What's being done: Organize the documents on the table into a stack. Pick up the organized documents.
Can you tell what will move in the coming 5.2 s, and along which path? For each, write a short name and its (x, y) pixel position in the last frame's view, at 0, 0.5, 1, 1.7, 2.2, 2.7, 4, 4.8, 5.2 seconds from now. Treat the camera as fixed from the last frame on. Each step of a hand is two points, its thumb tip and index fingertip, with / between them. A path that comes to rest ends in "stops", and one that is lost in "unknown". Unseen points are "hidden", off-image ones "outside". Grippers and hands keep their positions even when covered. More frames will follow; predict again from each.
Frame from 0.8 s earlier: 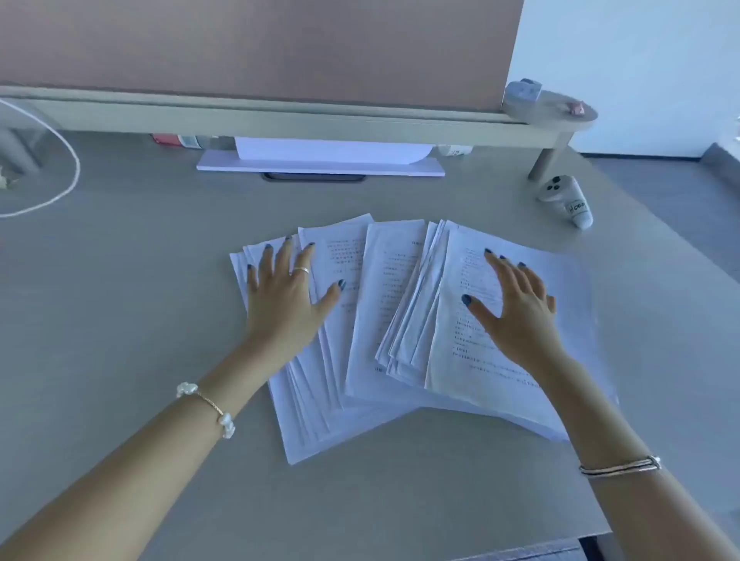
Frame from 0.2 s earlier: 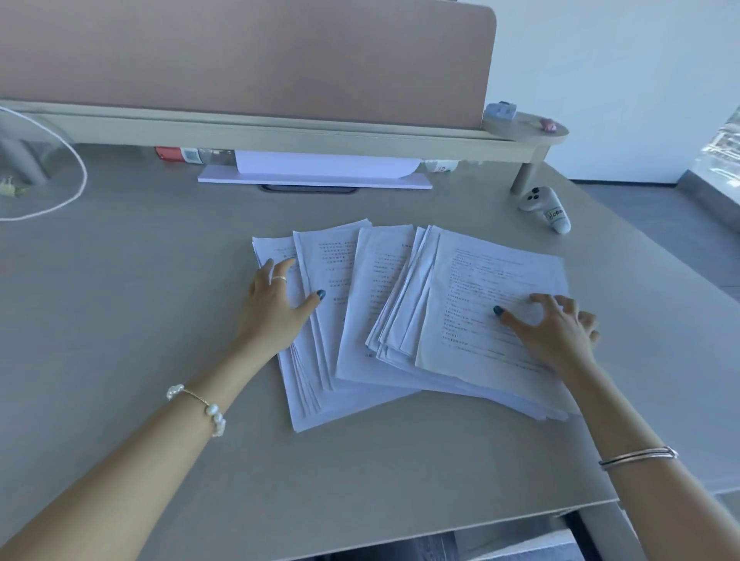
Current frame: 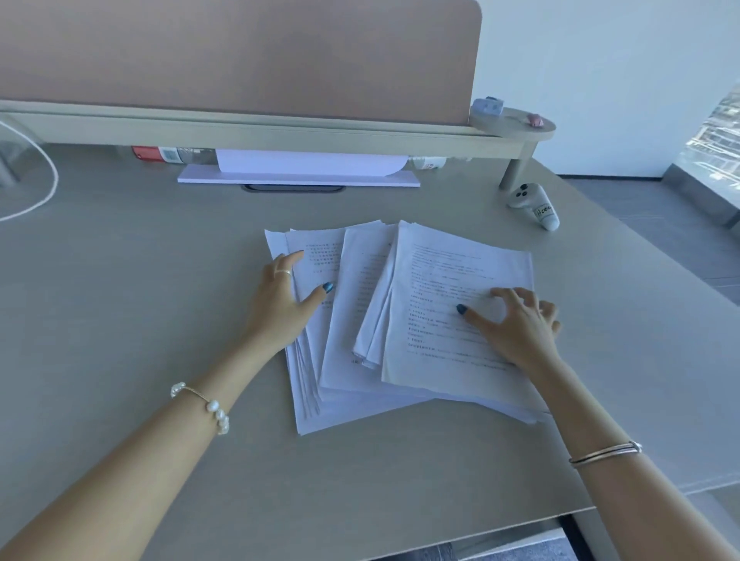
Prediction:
stack of printed white documents: (410, 324) (402, 317) (404, 275) (388, 183) (404, 177) (424, 207) (513, 246) outside hidden
left hand: (324, 283)/(299, 248) (355, 276)/(324, 230) (350, 250)/(319, 182) (330, 209)/(294, 171) (312, 167)/(273, 117) (331, 206)/(314, 173) (391, 248)/(393, 223) (709, 369)/(693, 351) outside
right hand: (462, 306)/(489, 292) (403, 303)/(429, 283) (451, 269)/(473, 258) (438, 221)/(449, 197) (467, 199)/(463, 205) (462, 245)/(471, 226) (532, 280)/(543, 270) outside outside

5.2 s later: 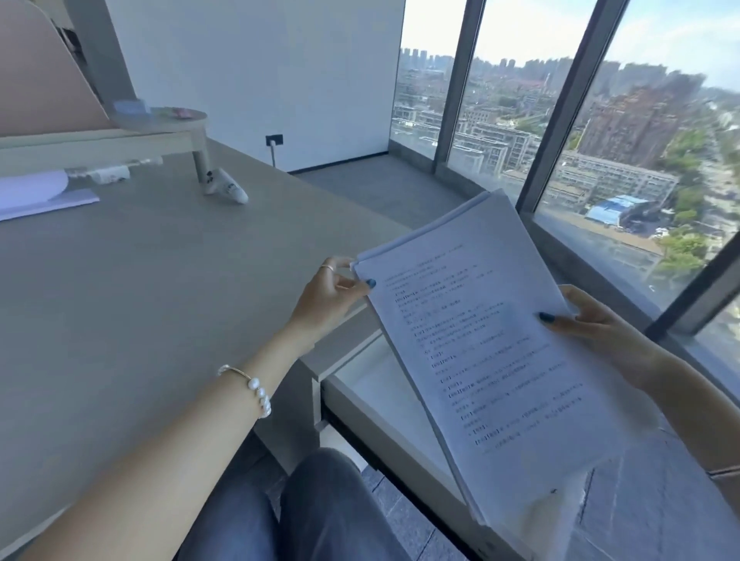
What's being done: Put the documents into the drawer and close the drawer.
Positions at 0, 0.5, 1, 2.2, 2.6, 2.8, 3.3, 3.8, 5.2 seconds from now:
stack of printed white documents: (491, 353) (547, 383) (486, 388) (442, 395) (446, 386) (446, 386) (446, 386) (446, 386) hidden
light gray desk drawer: (451, 445) (451, 445) (451, 445) (451, 445) (451, 445) (451, 445) (451, 445) (434, 411) (381, 351)
left hand: (375, 279)/(359, 264) (394, 288)/(383, 270) (393, 297)/(385, 266) (395, 301)/(384, 263) (395, 302)/(383, 263) (394, 301)/(384, 264) (394, 301)/(384, 264) (397, 300)/(384, 264) (396, 295)/(384, 264)
right hand: (542, 317)/(529, 296) (573, 370)/(558, 350) (499, 382)/(494, 361) (458, 393)/(460, 368) (451, 374)/(461, 354) (471, 365)/(473, 349) (587, 453)/(594, 424) (531, 423)/(537, 400) (394, 334)/(409, 322)

